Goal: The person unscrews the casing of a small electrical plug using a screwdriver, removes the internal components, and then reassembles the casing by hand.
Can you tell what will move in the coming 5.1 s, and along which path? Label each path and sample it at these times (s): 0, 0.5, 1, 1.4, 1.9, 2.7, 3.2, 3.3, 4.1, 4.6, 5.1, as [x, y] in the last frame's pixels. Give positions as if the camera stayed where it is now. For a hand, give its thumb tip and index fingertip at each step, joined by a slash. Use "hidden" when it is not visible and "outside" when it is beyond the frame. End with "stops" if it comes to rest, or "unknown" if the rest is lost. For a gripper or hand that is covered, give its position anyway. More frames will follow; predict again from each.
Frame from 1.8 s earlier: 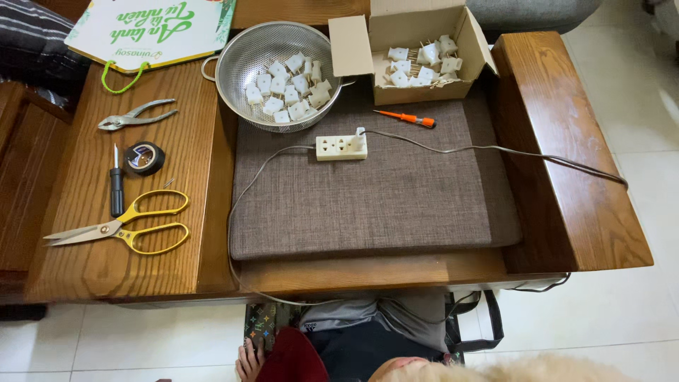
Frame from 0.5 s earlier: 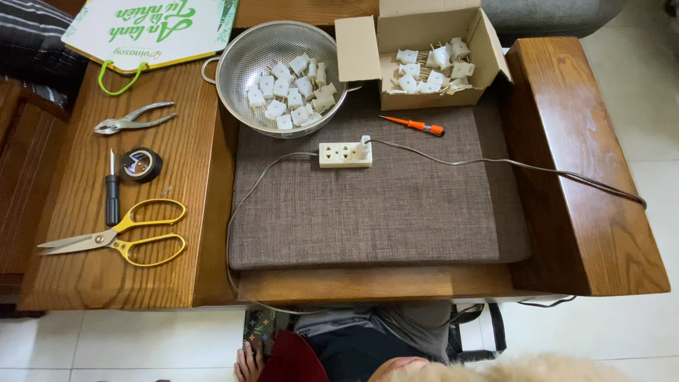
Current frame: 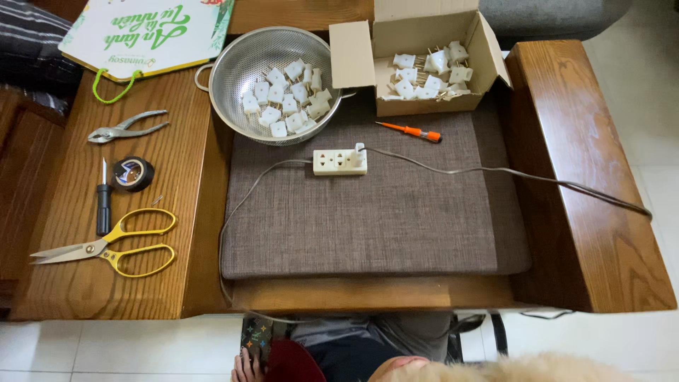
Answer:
white power strip: [339, 162] [339, 162] [339, 162] [339, 162] [351, 153] [345, 152] [346, 151] [345, 151] [346, 154] [344, 158] [323, 159]
white plug casing: [360, 154] [360, 154] [360, 154] [360, 154] [363, 138] [364, 142] [364, 142] [364, 141] [362, 142] [360, 143] [374, 130]
grey power cord with metal pins: [467, 170] [467, 170] [467, 170] [467, 170] [467, 170] [481, 157] [485, 159] [488, 158] [487, 160] [480, 161] [489, 158]
left hand: [254, 347]/[255, 333] [270, 348]/[274, 351] [397, 205]/[390, 212] [370, 113]/[348, 127] [365, 144]/[370, 120] [357, 169]/[361, 131] [357, 168]/[360, 133] [355, 169]/[354, 141] [353, 172]/[352, 149] [348, 175]/[344, 154] [325, 179]/[321, 151]

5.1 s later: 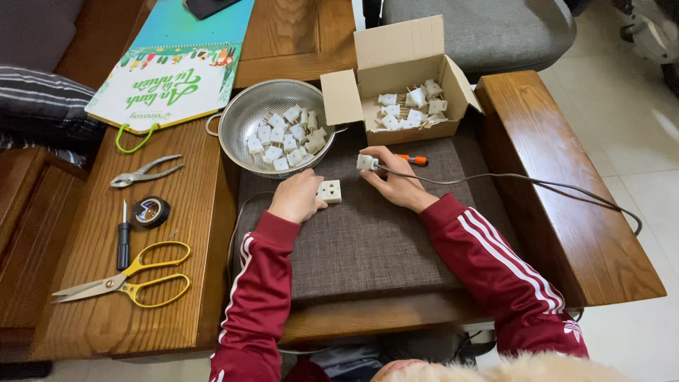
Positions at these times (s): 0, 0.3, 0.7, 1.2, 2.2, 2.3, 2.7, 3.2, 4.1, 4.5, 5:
white power strip: [323, 192] [330, 193] [296, 189] stops
white plug casing: [366, 162] [365, 164] [364, 166] [361, 166] [344, 164] [345, 157] [335, 137] [331, 136] [351, 146] stops
orange screwdriver: [406, 159] [406, 159] [406, 159] [406, 159] [406, 159] [406, 159] [406, 159] [406, 159] [411, 131] [409, 139] [402, 144]
grey power cord with metal pins: [471, 177] [469, 177] [468, 178] [466, 181] [450, 182] [449, 183] [431, 187] [427, 184] stops
left hand: [325, 210]/[320, 186] [345, 205]/[346, 178] [333, 201]/[331, 199] [373, 169]/[375, 155] [362, 162]/[354, 142] [356, 155]/[346, 133] [335, 141]/[326, 118] [327, 139]/[325, 117] [353, 154]/[344, 129] [352, 153]/[341, 128] [359, 155]/[345, 129]
right hand: [363, 174]/[361, 151] [362, 174]/[361, 153] [362, 174]/[359, 155] [361, 173]/[357, 162] [373, 169]/[371, 165] [373, 166]/[371, 164] [354, 161]/[346, 167] [352, 157]/[346, 166] [412, 130]/[410, 126] [419, 130]/[419, 136] [410, 136]/[410, 140]

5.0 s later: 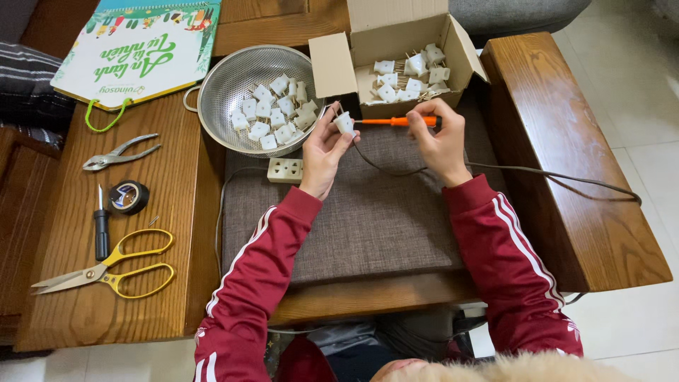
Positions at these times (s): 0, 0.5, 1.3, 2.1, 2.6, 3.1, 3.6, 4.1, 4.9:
white plug casing: [344, 124] [332, 132] [342, 132] [329, 128] [324, 120] [333, 120] [338, 121] [341, 122] [350, 132]
orange screwdriver: [399, 121] [390, 113] [374, 129] [370, 135] [358, 140] [359, 144] [399, 110] [392, 129] [397, 132]
grey power cord with metal pins: [422, 170] [419, 175] [441, 179] [437, 173] [423, 188] [427, 190] [420, 196] [418, 198] [418, 205]
left hand: [352, 133]/[336, 104] [346, 129]/[336, 125] [355, 136]/[348, 115] [335, 128]/[335, 120] [323, 118]/[340, 124] [327, 123]/[347, 120] [331, 123]/[341, 114] [335, 125]/[343, 114] [349, 135]/[350, 126]
right hand: [408, 111]/[408, 115] [399, 116]/[395, 104] [383, 132]/[377, 123] [378, 138]/[372, 130] [363, 142]/[359, 136] [364, 145]/[361, 140] [407, 114]/[407, 108] [403, 123]/[401, 122] [408, 124]/[405, 129]

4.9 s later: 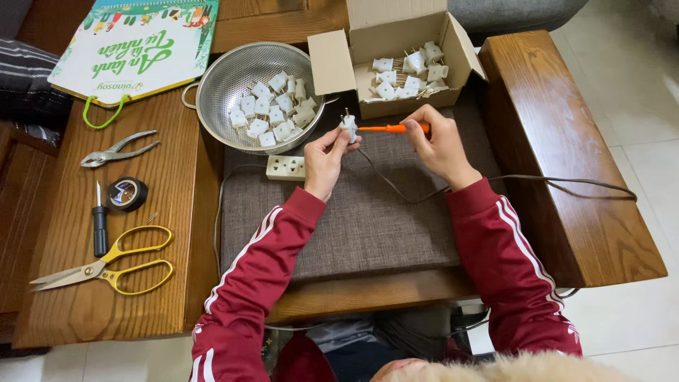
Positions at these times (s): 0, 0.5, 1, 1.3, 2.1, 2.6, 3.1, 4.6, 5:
white plug casing: [349, 128] [352, 130] [350, 129] [354, 130] [360, 139] [359, 140] [359, 140] [368, 146] [359, 151]
white plug cover half: hidden hidden hidden hidden hidden hidden hidden [375, 144] [393, 130]
left hand: [348, 132]/[349, 122] [352, 134]/[353, 125] [349, 134]/[351, 124] [354, 135]/[355, 126] [357, 139]/[354, 122] [356, 139]/[353, 120] [356, 140]/[354, 123] [366, 144]/[367, 130] [360, 144]/[362, 133]
right hand: [406, 121]/[404, 125] [405, 128]/[403, 123] [401, 128]/[401, 123] [415, 118]/[404, 116] [411, 121]/[412, 109] [411, 120]/[409, 119] [410, 125]/[412, 115] [372, 158]/[368, 127] [390, 139]/[385, 117]

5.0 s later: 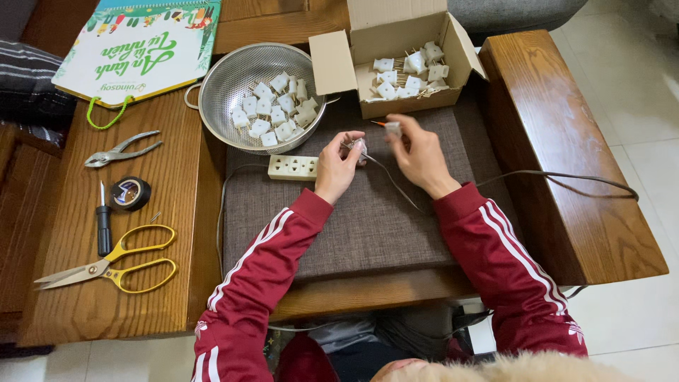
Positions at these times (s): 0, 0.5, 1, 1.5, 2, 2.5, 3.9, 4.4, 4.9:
white plug cover half: [394, 129] [397, 127] [382, 139] [379, 143] [402, 129] [432, 118] stops
grey power cord with metal pins: [418, 208] [421, 209] [417, 209] [420, 212] [431, 219] [443, 230] [404, 206] [408, 203] [408, 201]
left hand: [361, 144]/[362, 133] [354, 140]/[361, 129] [361, 142]/[369, 131] [370, 151]/[371, 141] [387, 165]/[387, 139] [397, 192]/[405, 177] [362, 137]/[360, 127] [361, 137]/[363, 124] [360, 138]/[358, 131]
right hand: [391, 139]/[385, 117] [395, 134]/[391, 115] [385, 147]/[383, 137] [382, 148]/[379, 139] [403, 131]/[402, 117] [435, 123]/[443, 103] [377, 154]/[373, 148] [365, 129]/[366, 126] [363, 143]/[364, 140]

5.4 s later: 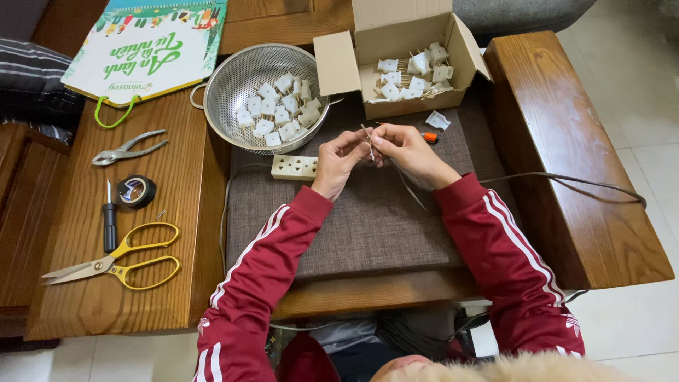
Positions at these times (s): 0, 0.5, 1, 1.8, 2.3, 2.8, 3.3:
orange screwdriver: [426, 136] [426, 136] [426, 136] [426, 136] [426, 136] [403, 129] [413, 114]
left hand: [374, 143]/[372, 132] [365, 139]/[366, 135] [361, 136]/[366, 130] [368, 140]/[371, 132] [365, 139]/[368, 136] [357, 134]/[359, 130] [360, 135]/[362, 130]
right hand: [371, 139]/[367, 145] [367, 143]/[367, 145] [367, 145]/[365, 148] [372, 145]/[370, 147] [378, 139]/[377, 135] [414, 135]/[414, 128] [427, 106]/[426, 107]

